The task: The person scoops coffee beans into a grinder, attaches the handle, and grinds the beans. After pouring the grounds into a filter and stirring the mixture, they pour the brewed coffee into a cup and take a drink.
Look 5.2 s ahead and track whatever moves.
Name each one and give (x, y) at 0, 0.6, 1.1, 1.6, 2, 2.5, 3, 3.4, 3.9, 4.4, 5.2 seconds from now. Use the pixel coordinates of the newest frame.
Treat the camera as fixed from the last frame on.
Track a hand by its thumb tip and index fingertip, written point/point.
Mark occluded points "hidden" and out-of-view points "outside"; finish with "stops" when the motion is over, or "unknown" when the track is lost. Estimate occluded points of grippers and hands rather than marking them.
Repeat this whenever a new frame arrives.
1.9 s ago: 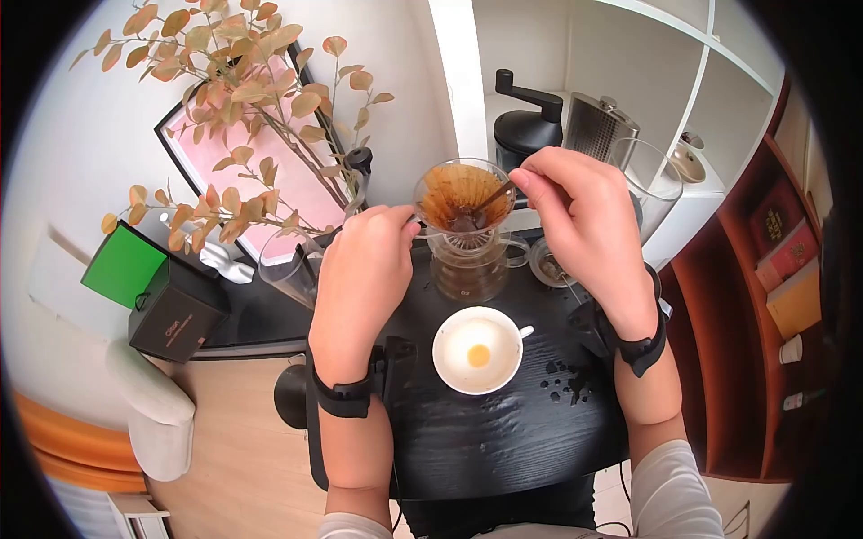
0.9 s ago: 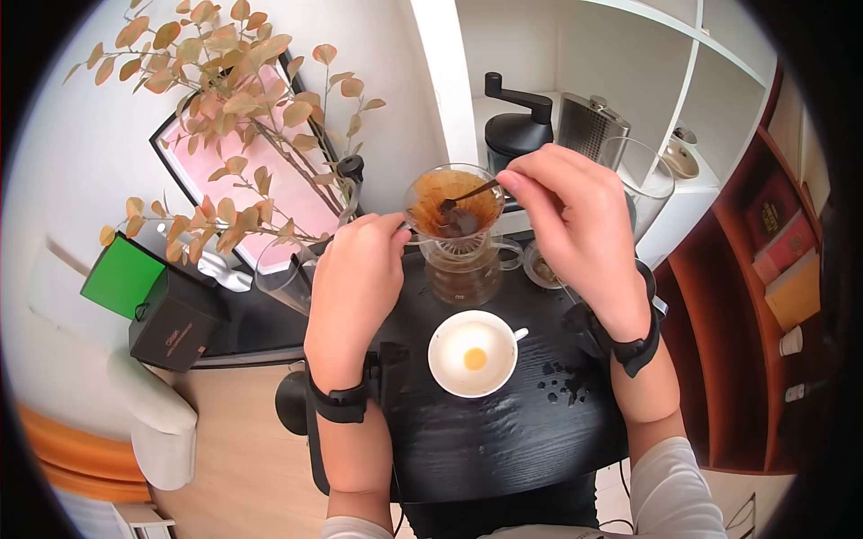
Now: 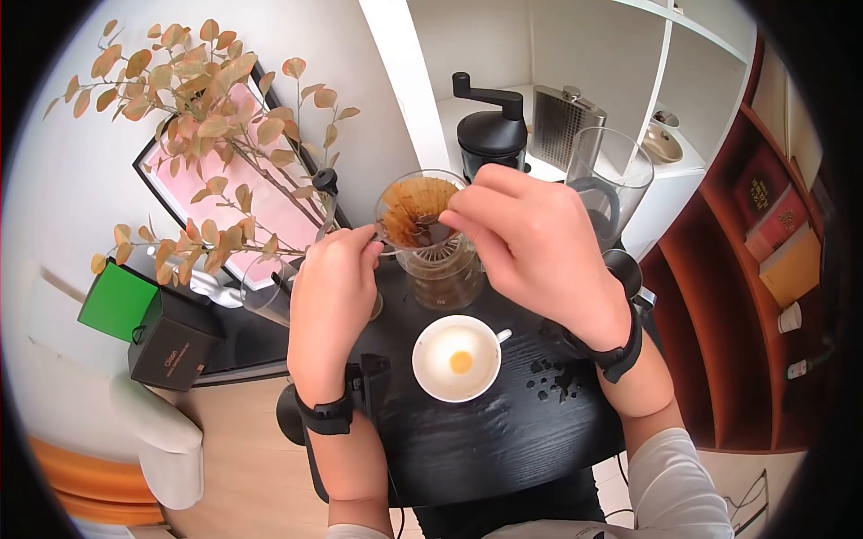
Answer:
small dark metal spoon: (433, 218) (435, 218) (436, 219) (434, 214) (439, 223) (438, 220) (426, 226) (426, 231) (447, 219) (449, 218) (454, 204)
right hand: (457, 212)/(464, 209) (456, 216)/(470, 214) (461, 217)/(470, 214) (460, 219)/(469, 215) (481, 232)/(468, 223) (469, 215)/(481, 215) (452, 217)/(462, 219) (456, 226)/(463, 223) (477, 192)/(491, 197) (469, 188)/(492, 200) (476, 172)/(498, 185)

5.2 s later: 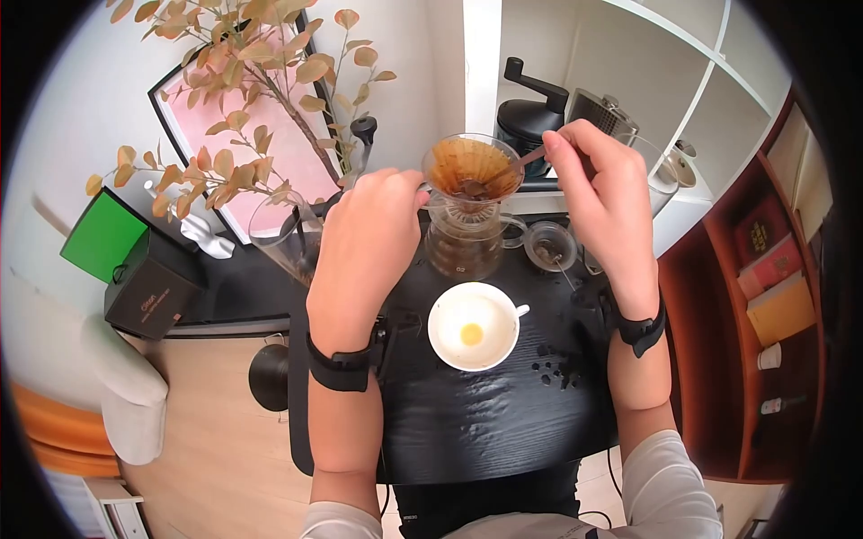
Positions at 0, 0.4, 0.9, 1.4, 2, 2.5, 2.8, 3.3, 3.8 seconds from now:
left hand: (416, 193)/(411, 192) (417, 192)/(412, 176) (414, 195)/(411, 177) (416, 193)/(413, 177) (412, 192)/(412, 174) (409, 191)/(410, 176) (410, 194)/(414, 177) (411, 197)/(409, 175) (392, 194)/(393, 167)
right hand: (546, 139)/(560, 157) (534, 149)/(551, 167) (537, 143)/(555, 160) (547, 138)/(559, 156) (537, 150)/(552, 163) (545, 148)/(552, 156) (536, 158)/(549, 167) stops

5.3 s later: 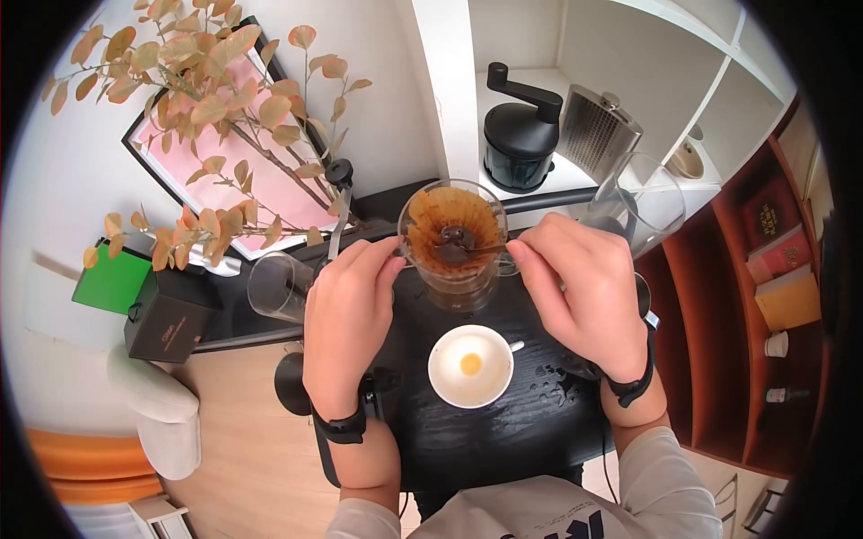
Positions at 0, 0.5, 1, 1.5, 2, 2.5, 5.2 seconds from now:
small dark metal spoon: (485, 249) (485, 246) (490, 231) (485, 253) (486, 237) (483, 252) (488, 235)
right hand: (514, 248)/(532, 256) (515, 242)/(529, 246) (522, 237)/(539, 242) (515, 254)/(533, 259) (519, 240)/(535, 243) (511, 253)/(532, 260) (523, 232)/(533, 238)

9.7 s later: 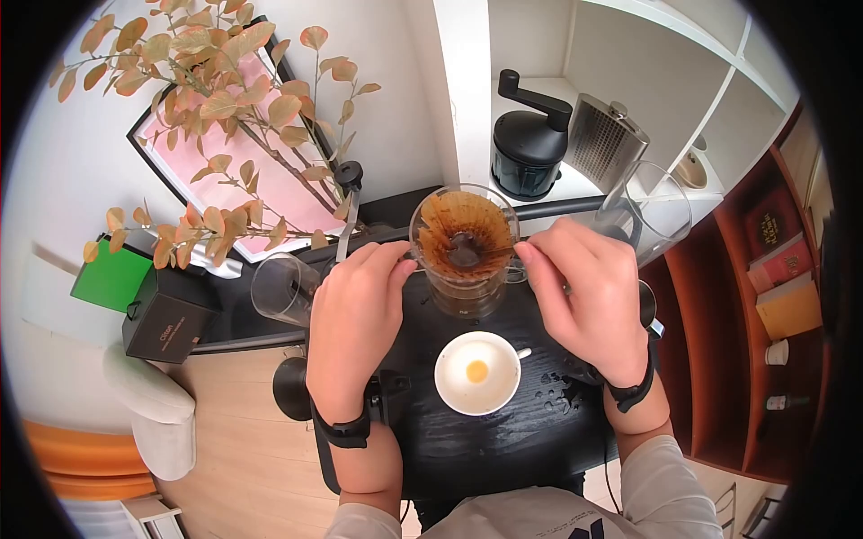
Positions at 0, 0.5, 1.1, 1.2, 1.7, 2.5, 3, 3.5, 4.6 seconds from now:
small dark metal spoon: (495, 255) (499, 244) (499, 257) (501, 252) (504, 252) (512, 225) (511, 231) (513, 249) (508, 232)
left hand: (408, 264)/(406, 253) (409, 264)/(405, 252) (407, 267)/(403, 248) (405, 268)/(400, 248) (407, 273)/(400, 251) (393, 278)/(382, 254) (396, 284)/(383, 250) (401, 287)/(388, 257) (407, 293)/(388, 254)
right hand: (526, 248)/(535, 253) (525, 245)/(539, 249) (528, 247)/(541, 253) (536, 241)/(547, 250) (538, 234)/(551, 242) (559, 210)/(566, 218) (553, 223)/(563, 226) (547, 245)/(564, 258) (552, 226)/(563, 227)

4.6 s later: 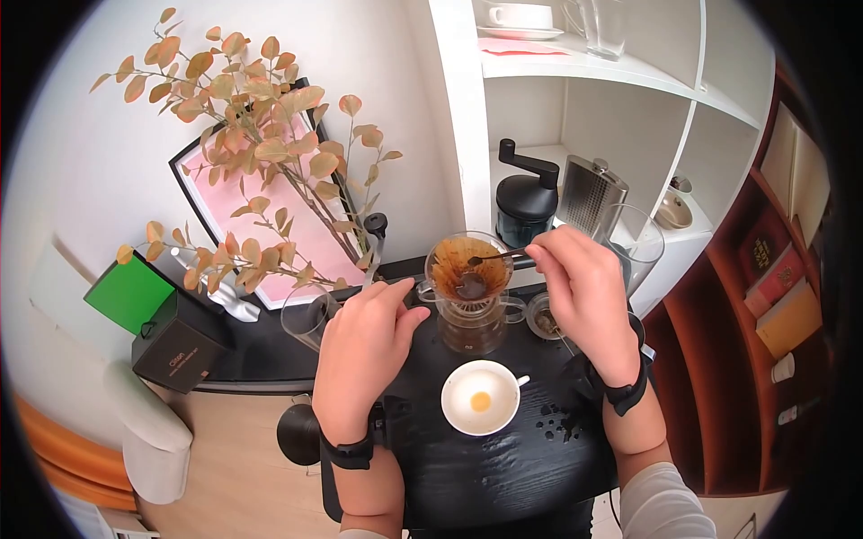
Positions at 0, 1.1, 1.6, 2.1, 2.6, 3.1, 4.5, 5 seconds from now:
right hand: (533, 249)/(542, 250) (534, 241)/(541, 243) (523, 254)/(531, 258) (519, 258)/(528, 261) (512, 264)/(524, 269) (515, 262)/(530, 269) (530, 248)/(540, 258) (525, 250)/(536, 261)

